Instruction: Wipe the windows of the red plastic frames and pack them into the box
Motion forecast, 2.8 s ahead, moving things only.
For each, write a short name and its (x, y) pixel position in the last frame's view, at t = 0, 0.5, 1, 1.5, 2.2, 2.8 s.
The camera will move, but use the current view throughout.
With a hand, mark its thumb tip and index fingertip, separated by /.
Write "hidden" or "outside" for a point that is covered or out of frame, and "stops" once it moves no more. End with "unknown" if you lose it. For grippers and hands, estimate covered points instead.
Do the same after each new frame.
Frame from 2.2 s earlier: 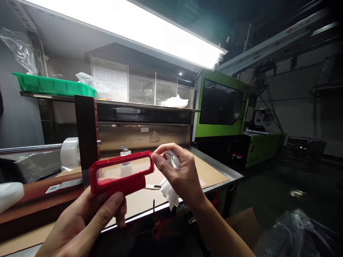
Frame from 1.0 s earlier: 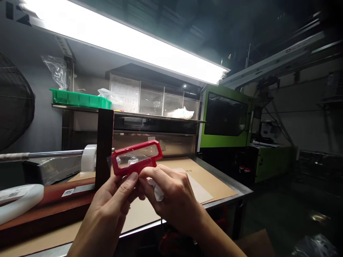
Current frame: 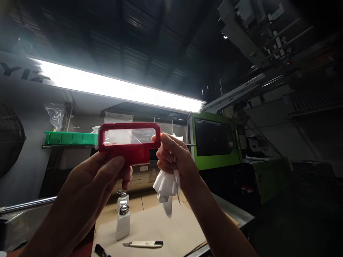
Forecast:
red plastic frame with clear window: (129, 143) (130, 127) (132, 105) (107, 95) (114, 170) (122, 164)
white wiping cloth: (167, 186) (170, 184) (160, 175) (140, 169) (130, 213) (135, 207)
left hand: (128, 158)/(128, 165) (125, 143)/(125, 154) (120, 126)/(124, 128) (102, 118)/(107, 123) (111, 183)/(114, 180) (121, 174)/(123, 170)
right hand: (162, 135)/(162, 149) (164, 123)/(163, 135) (145, 114)/(154, 124) (122, 105)/(124, 108) (127, 176)/(122, 170) (134, 167)/(136, 169)

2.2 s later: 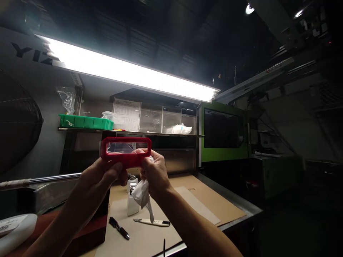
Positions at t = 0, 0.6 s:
red plastic frame with clear window: (126, 151) (134, 146)
white wiping cloth: (143, 194) (147, 189)
left hand: (123, 163)/(126, 161) (133, 156)/(134, 152)
right hand: (139, 158)/(133, 152) (146, 150)/(147, 152)

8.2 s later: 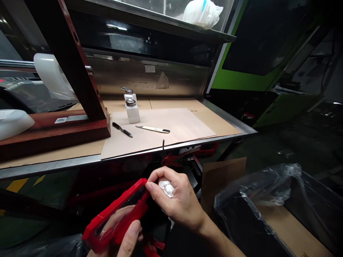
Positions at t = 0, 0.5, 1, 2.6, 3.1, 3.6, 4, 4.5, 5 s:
red plastic frame with clear window: (117, 216) (119, 209) (122, 203) (115, 212) (120, 212) (120, 176) hidden hidden hidden
white wiping cloth: (167, 190) (156, 214) (147, 229) (152, 223) (150, 226) (151, 206) (156, 99) hidden hidden
right hand: (146, 187)/(148, 188) (140, 206)/(139, 206) (132, 220)/(134, 226) (135, 195)/(137, 203) (133, 192)/(137, 202) (129, 171)/(134, 181) (130, 9)/(126, 12) unknown

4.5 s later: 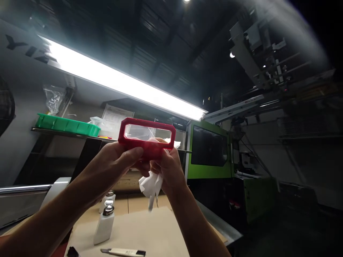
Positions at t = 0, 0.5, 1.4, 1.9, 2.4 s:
red plastic frame with clear window: (146, 138) (150, 125) (137, 139) (118, 182) (89, 242)
white wiping cloth: (151, 186) (155, 176) (160, 197) (155, 238) outside
left hand: (146, 148)/(155, 148) (151, 136)/(159, 134) (138, 147)/(138, 156) (122, 185)/(119, 194) (84, 252)/outside
right hand: (150, 147)/(150, 149) (154, 139)/(153, 138) (164, 162)/(160, 167) (125, 216)/(131, 184) (117, 230)/(112, 237)

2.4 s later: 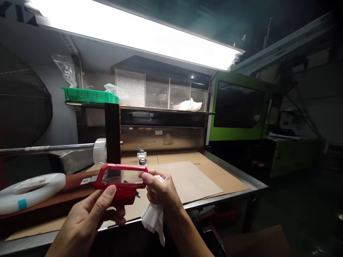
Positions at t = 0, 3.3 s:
red plastic frame with clear window: (122, 181) outside
white wiping cloth: (154, 214) outside
right hand: (142, 175)/(141, 179) outside

